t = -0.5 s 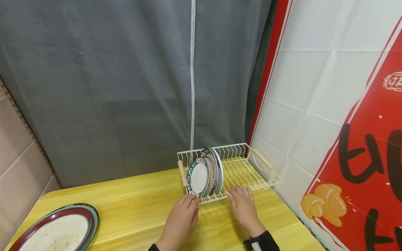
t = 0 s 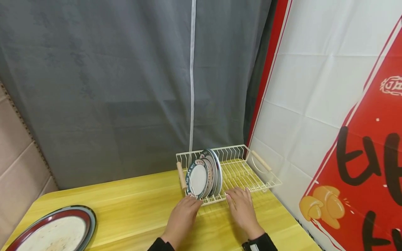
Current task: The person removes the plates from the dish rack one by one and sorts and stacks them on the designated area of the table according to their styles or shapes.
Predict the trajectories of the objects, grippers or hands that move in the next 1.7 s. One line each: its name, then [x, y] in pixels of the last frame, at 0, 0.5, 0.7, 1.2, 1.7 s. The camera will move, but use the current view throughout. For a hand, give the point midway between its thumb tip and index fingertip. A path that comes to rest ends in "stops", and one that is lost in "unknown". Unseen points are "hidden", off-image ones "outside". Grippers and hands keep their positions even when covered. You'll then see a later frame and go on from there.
right hand: [227, 196] [227, 184] [225, 174] [222, 170] unknown

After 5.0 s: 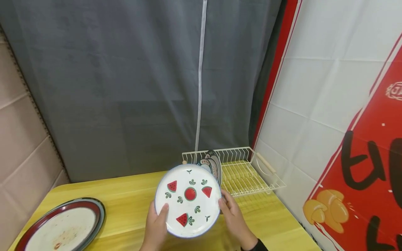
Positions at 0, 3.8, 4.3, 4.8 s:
white plate with watermelon pattern: [188, 200] hidden [58, 230] [58, 230]
right hand: [219, 195] [228, 196] stops

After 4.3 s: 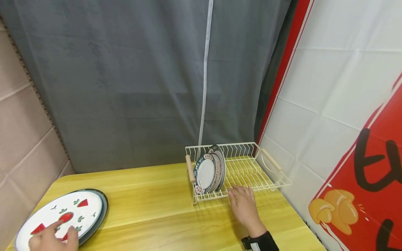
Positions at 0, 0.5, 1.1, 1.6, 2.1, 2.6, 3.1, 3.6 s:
larger teal-rimmed lettered plate: [217, 166] [217, 166] [217, 166] [217, 166] [217, 166] [218, 164] [222, 158] [238, 146]
left hand: [62, 231] [150, 204] [205, 199] [207, 202] stops
right hand: [230, 193] [230, 193] [230, 193] [230, 193] [233, 176] [225, 162] [235, 158] [255, 152]

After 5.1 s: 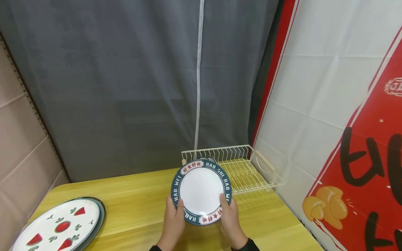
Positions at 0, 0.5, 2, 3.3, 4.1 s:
larger teal-rimmed lettered plate: [201, 192] [187, 189] [153, 208] stops
left hand: [179, 195] [164, 196] [128, 221] [137, 213] [208, 207]

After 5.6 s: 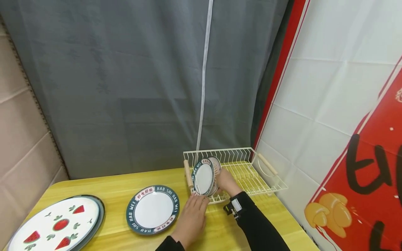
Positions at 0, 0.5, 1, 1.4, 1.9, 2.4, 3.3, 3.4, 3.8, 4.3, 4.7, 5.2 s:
plate with orange sunburst pattern: [214, 173] [228, 157] [232, 157] [225, 171] [211, 185] [208, 186] [186, 184] [180, 185] [162, 194] [154, 206] [151, 209] [151, 210]
left hand: [208, 210] [208, 209] [209, 210] [200, 191] [191, 187] [190, 192] [167, 193] [160, 195] [140, 207] [133, 220] stops
right hand: [219, 174] [242, 160] [248, 163] [242, 178] [229, 191] [226, 192] [222, 190] [221, 190] [222, 190] [224, 192] stops

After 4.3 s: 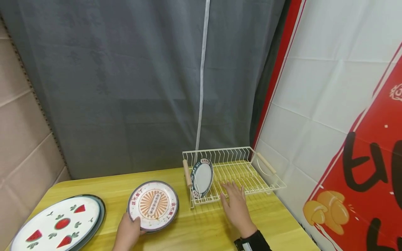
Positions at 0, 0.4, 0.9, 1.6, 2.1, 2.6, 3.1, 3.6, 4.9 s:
left hand: [133, 219] [132, 222] [133, 222] [131, 223] [133, 215] [165, 205] [199, 204] [206, 211] unknown

